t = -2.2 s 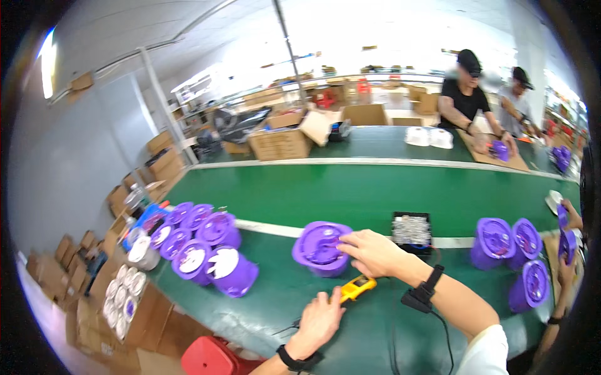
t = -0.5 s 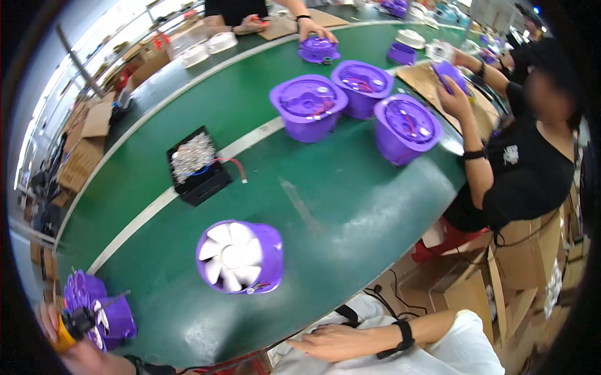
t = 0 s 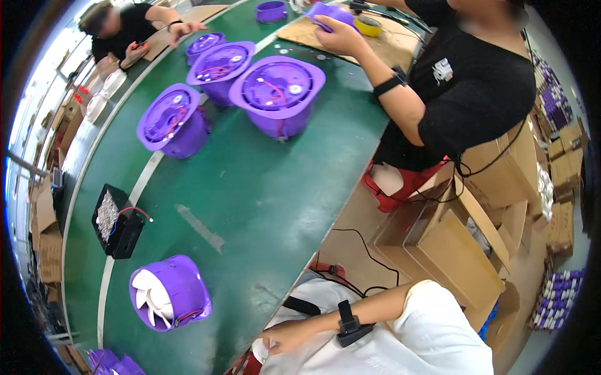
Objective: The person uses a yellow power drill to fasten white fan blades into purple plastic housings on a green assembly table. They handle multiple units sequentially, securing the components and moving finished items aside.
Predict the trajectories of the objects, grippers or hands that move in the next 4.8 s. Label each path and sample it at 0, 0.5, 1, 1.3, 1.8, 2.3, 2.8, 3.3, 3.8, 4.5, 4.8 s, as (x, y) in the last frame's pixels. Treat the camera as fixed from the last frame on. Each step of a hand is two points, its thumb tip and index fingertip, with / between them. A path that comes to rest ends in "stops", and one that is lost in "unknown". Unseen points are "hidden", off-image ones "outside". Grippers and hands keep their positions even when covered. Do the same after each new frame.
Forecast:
yellow power drill: hidden hidden hidden hidden outside (99, 370) (92, 361) (99, 350) (99, 342) (95, 374) (97, 370)
purple housing with white fan: (170, 292) (170, 292) (164, 299) (161, 297) (150, 292) (157, 287) (156, 288) (151, 288) (151, 293) (150, 289) (157, 287)
right hand: (276, 354)/(261, 347) (312, 283)/(311, 287) (190, 323)/(163, 307) (173, 331)/(129, 290) (182, 321)/(135, 259) (192, 309)/(137, 255) (189, 308)/(136, 258) (182, 308)/(129, 260) (175, 311)/(124, 272) (185, 319)/(129, 267) (191, 314)/(140, 261)

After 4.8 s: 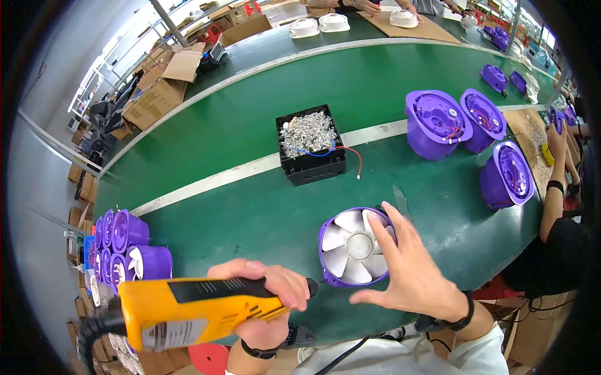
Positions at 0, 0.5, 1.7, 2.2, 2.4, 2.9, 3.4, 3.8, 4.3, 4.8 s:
yellow power drill: (207, 308) (238, 324) (228, 293) (195, 308) (203, 298) (223, 307) (237, 293) (248, 292) (239, 278) (235, 294)
left hand: (232, 340)/(250, 264) (285, 355)/(283, 268) (269, 317)/(262, 245) (242, 329)/(232, 243) (239, 325)/(245, 248) (269, 337)/(274, 248) (275, 322)/(281, 242) (317, 314)/(307, 244) (285, 303)/(271, 240) (289, 312)/(275, 249)
right hand: (362, 289)/(372, 216) (360, 280)/(370, 208) (363, 275)/(369, 201) (360, 278)/(360, 203) (363, 283)/(379, 207) (362, 275)/(371, 199) (360, 275)/(370, 200) unknown

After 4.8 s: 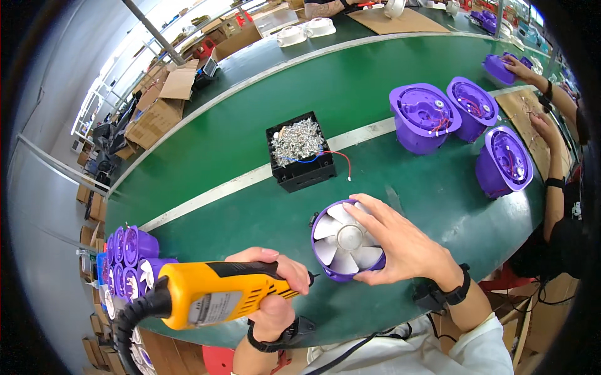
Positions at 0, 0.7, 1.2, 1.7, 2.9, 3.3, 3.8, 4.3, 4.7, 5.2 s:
yellow power drill: (225, 292) (223, 309) (200, 319) (194, 300) (236, 295) (229, 286) (205, 290) (204, 292) (199, 306) (210, 289)
left hand: (270, 307)/(263, 252) (253, 336)/(260, 266) (240, 336)/(232, 268) (225, 320)/(229, 251) (282, 320)/(283, 255) (266, 305)/(261, 248) (247, 308)/(247, 239) (242, 309)/(245, 240) (229, 323)/(234, 260) (236, 306)/(239, 259)
right hand: (364, 271)/(352, 207) (365, 270)/(351, 207) (369, 270)/(355, 201) (358, 275)/(365, 198) (364, 274)/(364, 197) (347, 280)/(365, 201) (359, 271)/(361, 199) (367, 271)/(363, 200) (377, 250)/(381, 186) (404, 229)/(402, 219)

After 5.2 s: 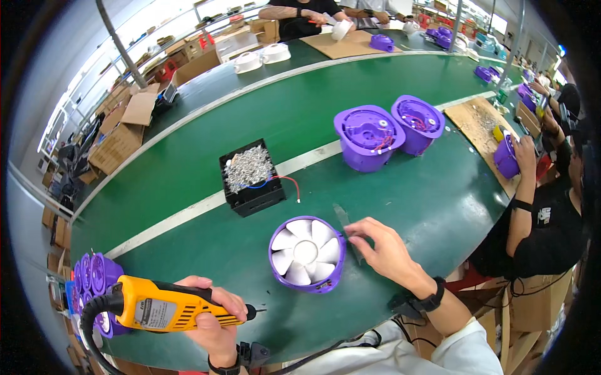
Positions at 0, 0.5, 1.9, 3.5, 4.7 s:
yellow power drill: (174, 307) (171, 317) (265, 245) (161, 341) (149, 368)
purple housing with white fan: (306, 254) (306, 254) (311, 257) (418, 185) (441, 177)
left hand: (199, 320)/(197, 278) (191, 328)/(190, 287) (279, 273)/(259, 251) (182, 316)/(142, 296) (156, 349)/(119, 339)
right hand: (353, 242)/(350, 233) (351, 242)/(356, 237) (303, 228)/(320, 234) (421, 204)/(454, 157) (279, 302)/(273, 259)

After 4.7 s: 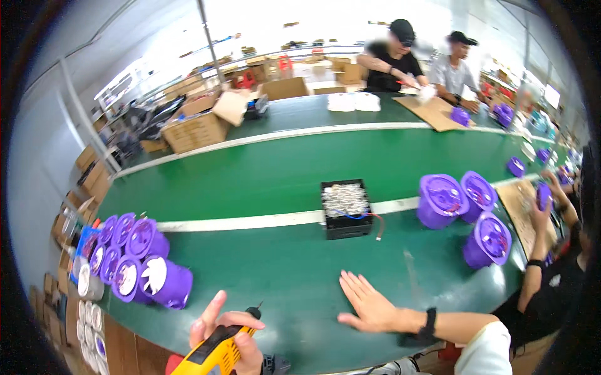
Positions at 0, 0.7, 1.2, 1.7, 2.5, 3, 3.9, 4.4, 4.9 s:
yellow power drill: (216, 352) (191, 366) (176, 363) outside outside outside (242, 342) outside (225, 358)
purple housing with white fan: (166, 282) (166, 282) (173, 282) (214, 295) (278, 303) (264, 304) (376, 286) stops
purple housing with white fan: (147, 240) (147, 240) (146, 240) (202, 237) (303, 240) (303, 240) (309, 239) (275, 250) (270, 246)
left hand: (237, 333)/(188, 313) outside/(169, 372) outside/(167, 365) outside/(173, 367) (249, 374)/(218, 347) outside (296, 337)/(262, 305) (286, 371)/(263, 356) (267, 352)/(240, 331)
right hand: (340, 319)/(345, 281) (196, 280)/(181, 254) (167, 259)/(159, 244) (217, 270)/(212, 252) (299, 330)/(273, 285) (280, 329)/(254, 285) (340, 277)/(338, 262) (271, 216)/(279, 220) (299, 229)/(300, 223)

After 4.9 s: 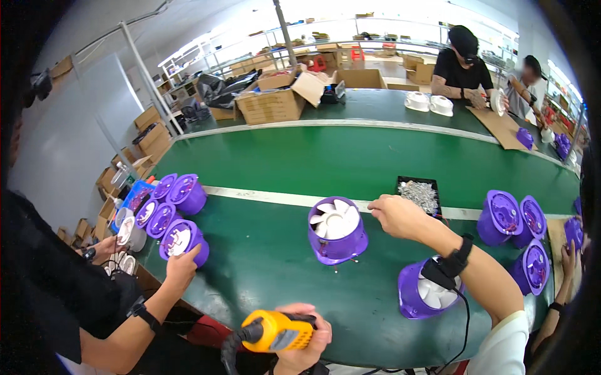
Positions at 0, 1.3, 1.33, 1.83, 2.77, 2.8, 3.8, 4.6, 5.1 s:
yellow power drill: (277, 332) (413, 294) (414, 294) (405, 297) (419, 282) (418, 281) (428, 261) (408, 288) (425, 290)
purple housing with white fan: (429, 288) (417, 287) (417, 287) (417, 284) hidden hidden (421, 283) (417, 283) (426, 289)
left hand: (325, 333)/(301, 306) (431, 317)/(423, 274) (433, 315)/(423, 275) (421, 322)/(414, 266) (450, 303)/(435, 271) (451, 299)/(435, 270) (459, 290)/(446, 265) (420, 315)/(413, 256) (439, 317)/(432, 270)
right hand: (375, 216)/(376, 211) (424, 308)/(446, 257) stops

